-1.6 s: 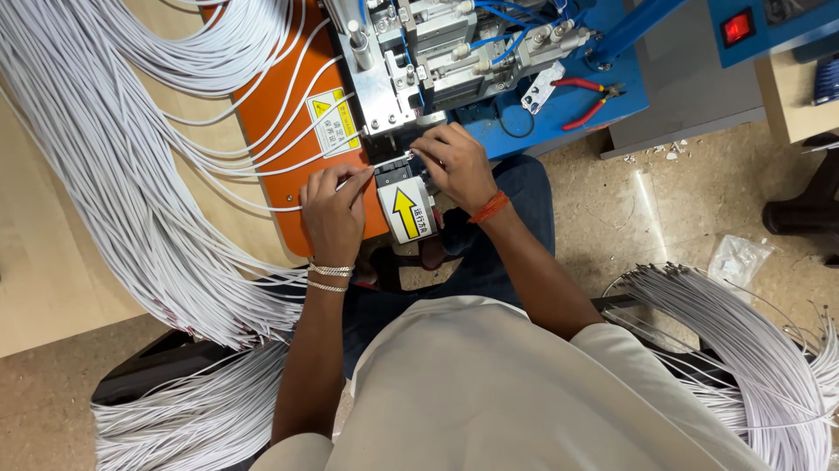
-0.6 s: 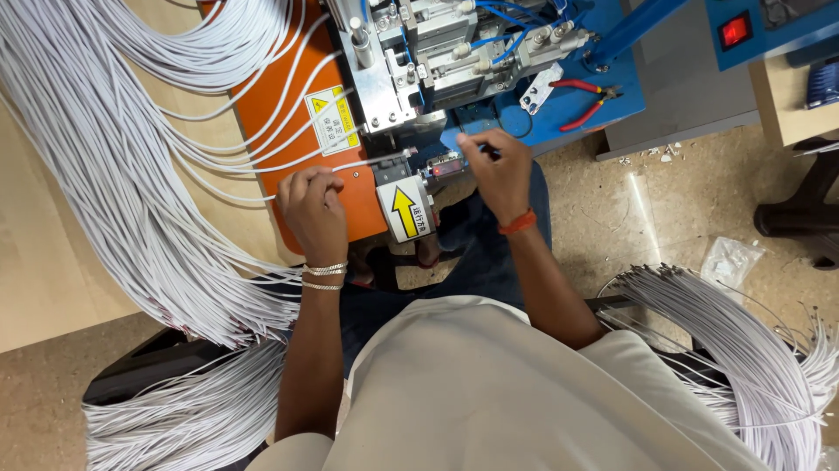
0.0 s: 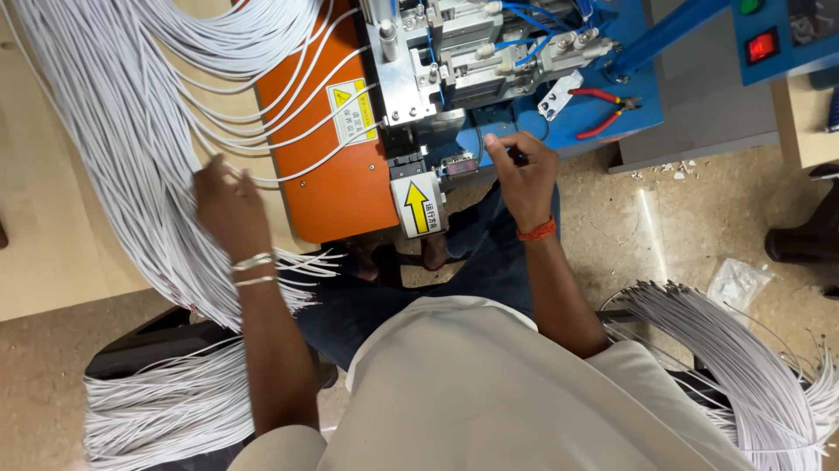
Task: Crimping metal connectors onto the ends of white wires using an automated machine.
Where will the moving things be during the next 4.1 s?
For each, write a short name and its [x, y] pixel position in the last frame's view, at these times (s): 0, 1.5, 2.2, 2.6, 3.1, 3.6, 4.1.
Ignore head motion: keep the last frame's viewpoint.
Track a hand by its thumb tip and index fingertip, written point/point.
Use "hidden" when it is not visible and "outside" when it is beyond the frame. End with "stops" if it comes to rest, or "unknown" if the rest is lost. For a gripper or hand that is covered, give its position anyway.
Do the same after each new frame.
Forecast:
white wire: hidden [299, 140] [296, 162] [296, 170] [297, 166] [293, 193] [293, 192]
left hand: [246, 174]/[228, 162] [336, 181]/[343, 169] [440, 210]/[443, 194] [428, 198]/[424, 189] [432, 208]/[428, 200] [427, 184]/[424, 172] [416, 175]/[424, 153]
right hand: [488, 137]/[491, 150] [443, 191]/[435, 170] [430, 221]/[432, 145] [448, 183]/[437, 175] [442, 193]/[437, 189] [441, 170]/[438, 168] [436, 153]/[435, 154]

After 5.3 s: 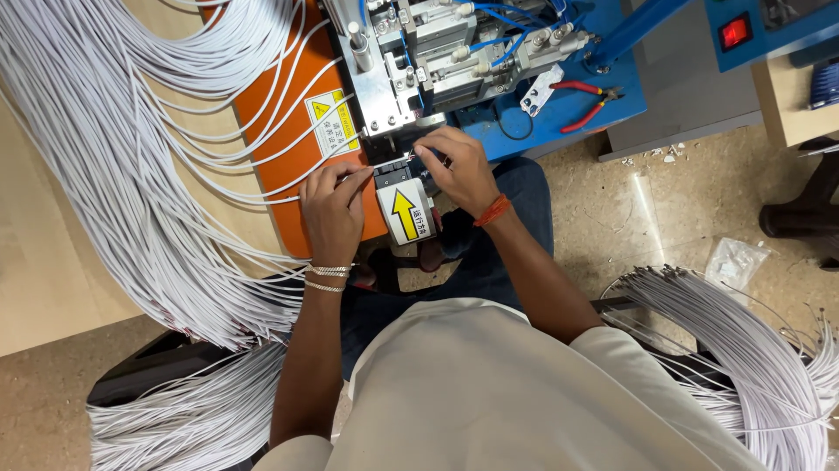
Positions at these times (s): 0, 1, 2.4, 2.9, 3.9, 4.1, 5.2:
white wire: hidden hidden [199, 170] [272, 134] [272, 152] [272, 152] [253, 178]
left hand: [361, 185]/[368, 170] [327, 191]/[330, 185] [229, 191]/[220, 175] [330, 185]/[349, 190] [415, 204]/[407, 204] [416, 206]/[405, 204] [397, 187]/[404, 165]
right hand: [418, 151]/[417, 145] [447, 143]/[448, 146] [454, 153]/[454, 159] [424, 192]/[411, 173] [417, 187]/[412, 185] [416, 188]/[414, 187] [418, 161]/[416, 161]

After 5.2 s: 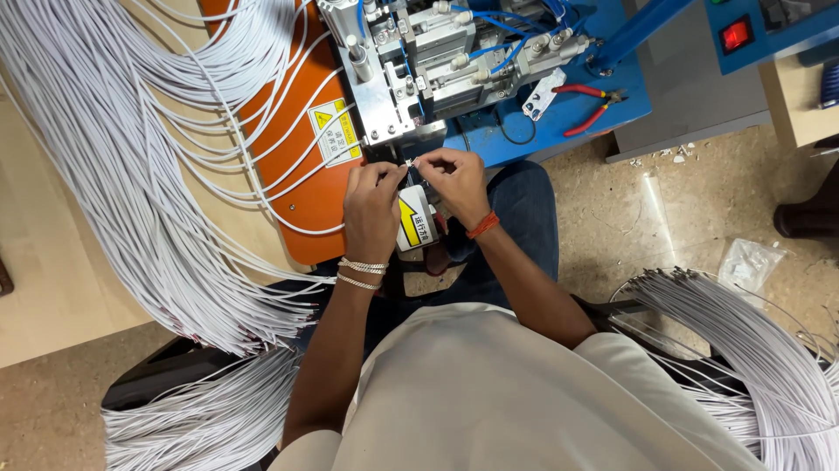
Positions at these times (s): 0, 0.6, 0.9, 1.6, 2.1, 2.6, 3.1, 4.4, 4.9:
white wire: [256, 181] [252, 177] [254, 179] [253, 179] [243, 185] [242, 187] [242, 186] [267, 208] [267, 208]
white wire: hidden hidden hidden hidden hidden hidden hidden [167, 194] [261, 181]
left hand: [397, 188]/[404, 166] [389, 190]/[400, 163] [387, 190]/[400, 163] [387, 190]/[401, 162] [362, 189]/[368, 172] [359, 187]/[365, 171] [357, 186]/[361, 172] [201, 213]/[195, 222] [312, 187]/[330, 192]
right hand: [419, 161]/[417, 162] [416, 158]/[417, 160] [415, 159]/[417, 161] [415, 157]/[418, 163] [414, 157]/[412, 151] [412, 148]/[413, 146] [415, 148]/[418, 149] [456, 150]/[457, 159] [413, 192]/[405, 181]

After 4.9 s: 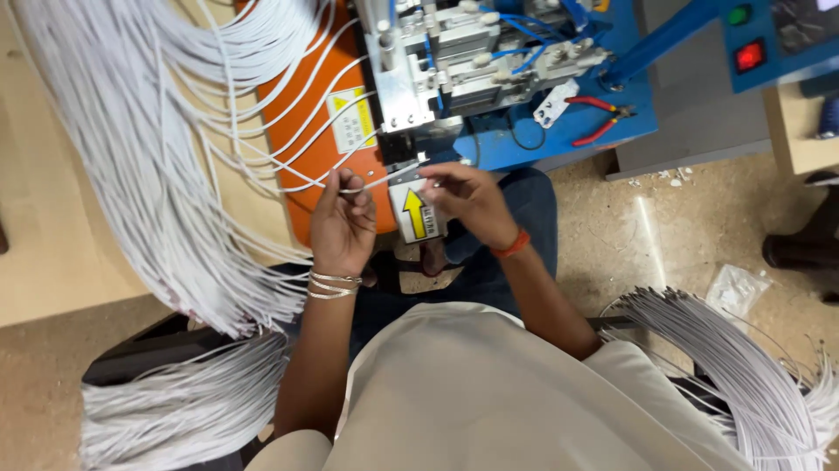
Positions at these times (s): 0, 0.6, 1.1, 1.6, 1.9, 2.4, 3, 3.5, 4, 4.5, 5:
white wire: [278, 162] [314, 155] [311, 159] [305, 161] [303, 158] [300, 179] [296, 180] stops
left hand: [328, 174]/[345, 179] [425, 185]/[427, 171] [421, 194]/[419, 189] [420, 201]/[419, 194] [419, 208]/[417, 201] [416, 189]/[415, 184] [411, 175]/[416, 159] [405, 177]/[417, 157] [387, 179]/[399, 164] [378, 182]/[387, 166] [376, 182]/[386, 165]
right hand: [429, 186]/[422, 175] [433, 180]/[429, 173] [431, 178]/[428, 174] [430, 188]/[427, 183] [432, 195]/[427, 189] [434, 183]/[434, 179] [434, 158]/[431, 159] [433, 155]/[431, 158] [435, 159]/[435, 158] [435, 160]/[434, 150] [437, 158]/[435, 151]

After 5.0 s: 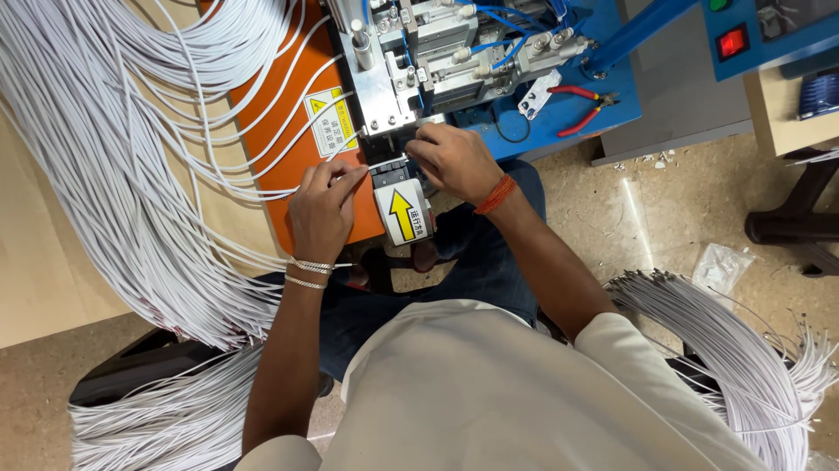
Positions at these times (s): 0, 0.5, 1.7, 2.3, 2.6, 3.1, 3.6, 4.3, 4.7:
white wire: [265, 192] [263, 190] [251, 170] stops
white wire: hidden hidden hidden [129, 187] [169, 203] [254, 158] [265, 152] [269, 153] [270, 158]
left hand: [355, 185]/[364, 168] [355, 184]/[364, 169] [294, 183]/[295, 177] [142, 193]/[146, 200] [197, 228]/[206, 233] [296, 167]/[304, 162] [352, 186]/[372, 187] [408, 192]/[402, 185] [408, 196]/[403, 189]
right hand: [415, 158]/[413, 151] [416, 155]/[413, 149] [469, 141]/[467, 147] [464, 149]/[462, 156] [462, 151]/[461, 158] [404, 197]/[400, 175] [407, 194]/[400, 188] [421, 180]/[413, 172] [413, 179]/[413, 176]

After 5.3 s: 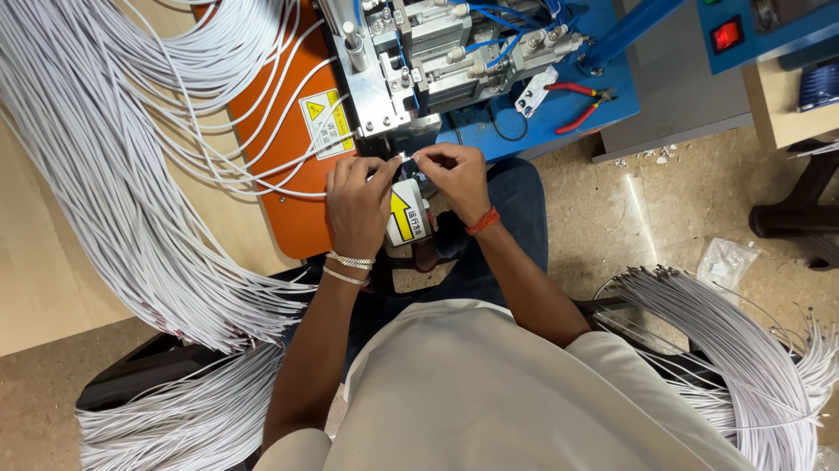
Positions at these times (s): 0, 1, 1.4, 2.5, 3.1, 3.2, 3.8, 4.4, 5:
white wire: hidden hidden hidden hidden hidden [159, 195] [222, 190] [255, 182] [275, 145]
left hand: [394, 179]/[397, 158] [369, 182]/[378, 161] [370, 181]/[377, 162] [311, 188]/[318, 185] [206, 199]/[187, 202] [203, 203]/[178, 212] [257, 217]/[259, 238] [283, 198]/[292, 189] [387, 193]/[386, 182]
right hand: [418, 156]/[414, 155] [413, 151]/[412, 144] [412, 150]/[411, 143] [454, 140]/[454, 142] [456, 143]/[456, 145] [452, 144]/[453, 147] [445, 153]/[445, 156] [416, 181]/[413, 174] [404, 182]/[398, 172]

